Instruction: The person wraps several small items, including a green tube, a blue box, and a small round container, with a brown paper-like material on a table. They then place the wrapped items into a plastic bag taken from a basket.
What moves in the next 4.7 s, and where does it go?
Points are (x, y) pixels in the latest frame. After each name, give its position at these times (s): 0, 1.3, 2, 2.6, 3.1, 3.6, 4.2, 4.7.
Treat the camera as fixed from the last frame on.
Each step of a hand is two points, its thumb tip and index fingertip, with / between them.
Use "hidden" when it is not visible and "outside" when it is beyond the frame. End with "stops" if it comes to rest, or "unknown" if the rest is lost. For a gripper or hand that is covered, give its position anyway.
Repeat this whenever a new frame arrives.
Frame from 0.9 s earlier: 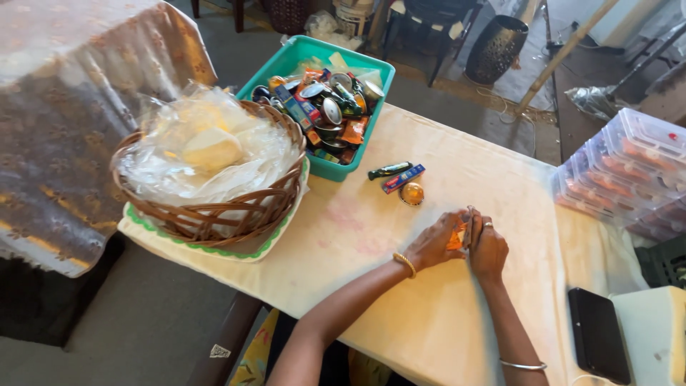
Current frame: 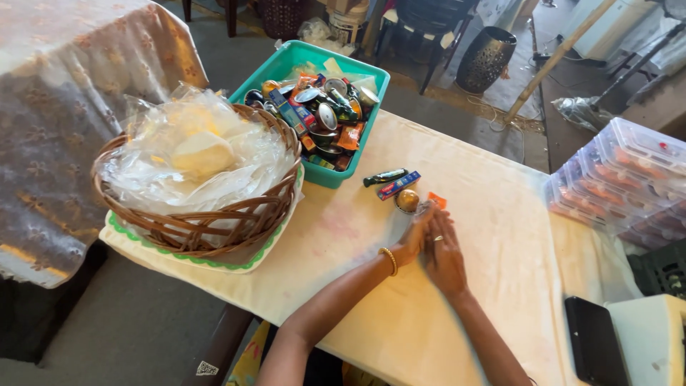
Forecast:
orange sachet: (436, 203) hidden hidden hidden (378, 202) stops
brown paper-like wrapper: (428, 238) (430, 238) (437, 240) (522, 240) (530, 248) (539, 255) stops
clear plastic bag: hidden hidden hidden hidden hidden (163, 123) (162, 109) (137, 68)
left hand: (423, 202)/(438, 203) (424, 221)/(432, 233) (450, 229)/(443, 239) (399, 202)/(401, 194) (376, 216)/(385, 203) (142, 112)/(127, 106) (129, 79)/(124, 85) (86, 56)/(85, 48)
right hand: (429, 239)/(433, 210) (440, 227)/(444, 206) (439, 226)/(442, 217) (534, 228)/(533, 229) (508, 236)/(529, 223) (497, 233)/(516, 225) (497, 233)/(510, 230) (496, 232)/(512, 229)

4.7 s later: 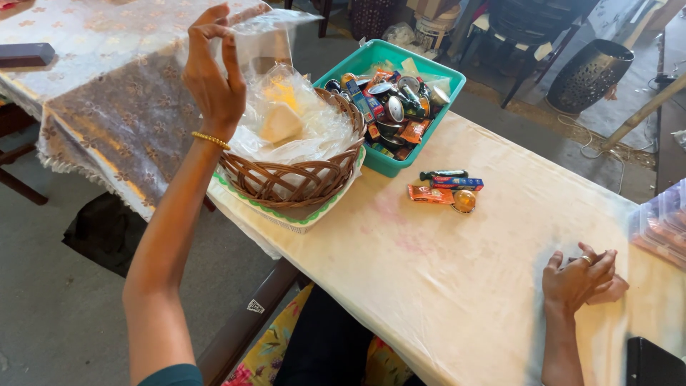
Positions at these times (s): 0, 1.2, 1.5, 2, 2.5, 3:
clear plastic bag: (257, 48) (492, 259) (490, 258) (492, 260) (489, 251) (477, 279)
left hand: (227, 36)/(226, 31) (482, 217)/(479, 217) (481, 216)/(476, 218) (475, 210)/(475, 212) (466, 203)/(463, 206) (494, 234)/(491, 228)
right hand: (556, 254)/(575, 255) (555, 244)/(520, 235) (533, 245)/(526, 239) (523, 247)/(522, 241) (518, 249)/(519, 245) (499, 259)/(496, 252)

